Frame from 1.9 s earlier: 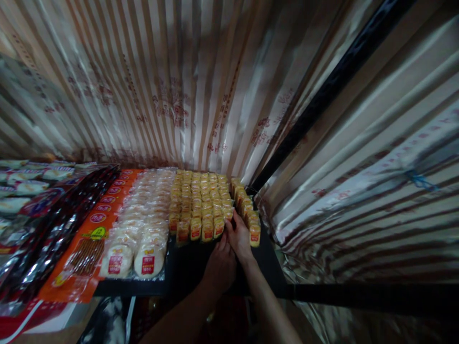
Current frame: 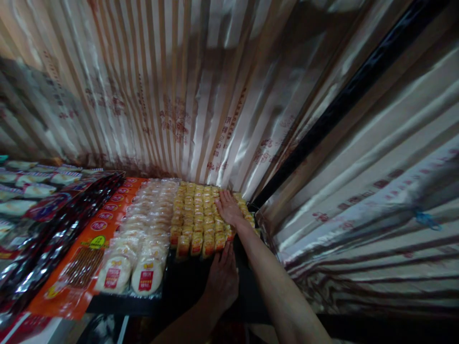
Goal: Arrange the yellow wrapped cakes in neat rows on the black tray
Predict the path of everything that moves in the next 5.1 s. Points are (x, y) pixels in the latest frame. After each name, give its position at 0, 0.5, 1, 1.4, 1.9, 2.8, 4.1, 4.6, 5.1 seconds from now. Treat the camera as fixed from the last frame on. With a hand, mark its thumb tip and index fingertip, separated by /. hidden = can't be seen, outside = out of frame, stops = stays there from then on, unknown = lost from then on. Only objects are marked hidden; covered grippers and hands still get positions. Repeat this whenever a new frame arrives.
row of yellow wrapped cakes: (245, 211) (246, 217) (247, 224) (246, 225) (247, 223) (247, 223) (245, 219) (241, 214) (241, 214)
left hand: (236, 267)/(234, 250) (235, 267)/(234, 252) (233, 271)/(236, 258) (236, 276)/(239, 271) (230, 274)/(235, 268) (230, 273)/(236, 257) (227, 277)/(236, 258) stops
right hand: (217, 199)/(221, 191) (227, 196)/(228, 188) (250, 255)/(262, 243) (249, 259)/(260, 250) (231, 250)/(241, 239) (239, 254)/(235, 247) (244, 232)/(255, 222) (237, 227)/(250, 218) (249, 226)/(251, 217)

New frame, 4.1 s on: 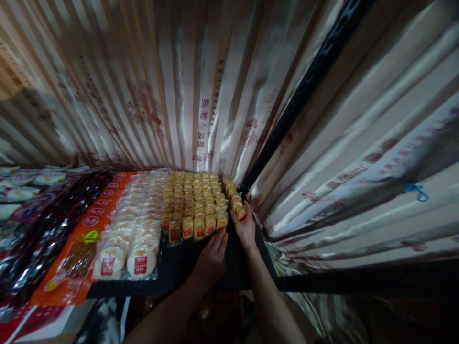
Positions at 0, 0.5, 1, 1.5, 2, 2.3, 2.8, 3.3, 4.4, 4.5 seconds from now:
right hand: (234, 211)/(246, 202) (228, 208)/(240, 198) (238, 205)/(241, 197) (236, 205)/(235, 196) (250, 200)/(241, 194) (243, 190)/(227, 187) (243, 187)/(228, 184) (236, 183)/(223, 181) (241, 201)/(232, 199) (240, 199)/(230, 197)

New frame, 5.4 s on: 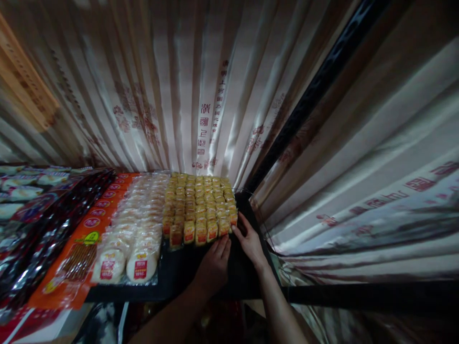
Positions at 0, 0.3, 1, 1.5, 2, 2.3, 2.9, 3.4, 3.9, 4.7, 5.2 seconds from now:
right hand: (233, 226)/(238, 212) (232, 221)/(235, 210) (232, 221)/(238, 207) (231, 219)/(238, 206) (248, 207)/(244, 198) unknown

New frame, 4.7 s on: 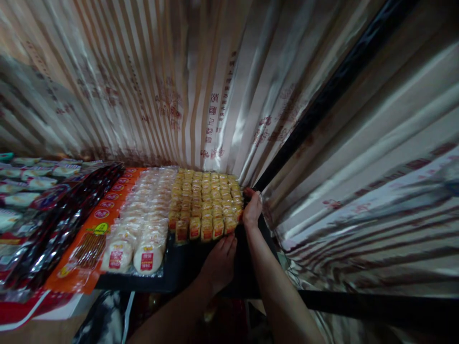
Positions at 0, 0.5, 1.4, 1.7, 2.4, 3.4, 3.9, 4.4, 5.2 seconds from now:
yellow wrapped cake: hidden hidden hidden hidden hidden hidden hidden (226, 325) (222, 310)
left hand: (231, 259)/(237, 241) (231, 261)/(239, 247) outside unknown
right hand: (259, 193)/(246, 190) (271, 227)/(263, 218) (216, 317)/(209, 314) (212, 333)/(206, 321) (204, 339)/(200, 321) outside/(202, 332) outside/(221, 343) (242, 316)/(234, 307) (235, 310)/(226, 298)

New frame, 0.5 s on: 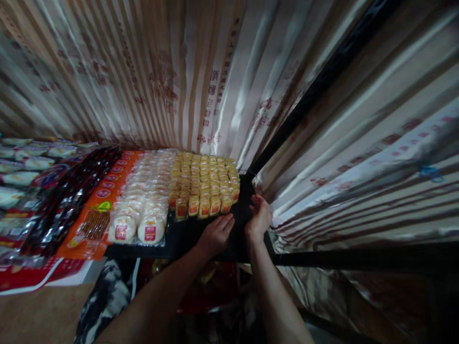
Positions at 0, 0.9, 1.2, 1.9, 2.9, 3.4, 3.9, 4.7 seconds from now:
yellow wrapped cake: hidden hidden hidden hidden hidden hidden (221, 284) (217, 272)
left hand: (226, 232)/(234, 221) (194, 321)/(205, 306) unknown
right hand: (264, 203)/(256, 196) (213, 275)/(207, 274) (209, 289)/(204, 281) (202, 294)/(199, 281) (200, 300)/(200, 290) (216, 305)/(217, 297) (234, 276)/(228, 271) (228, 272)/(221, 264)

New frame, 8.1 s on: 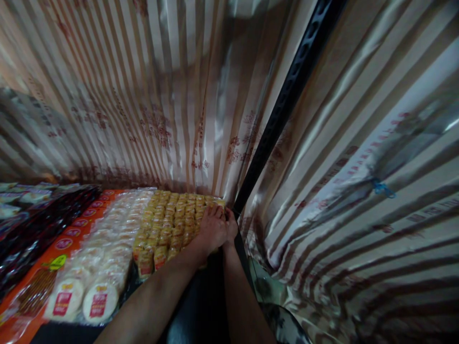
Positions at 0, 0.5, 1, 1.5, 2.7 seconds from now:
left hand: (226, 222)/(226, 215) (228, 229)/(233, 217) (229, 266)/(233, 246) (207, 289)/(215, 268) (206, 291)/(212, 269)

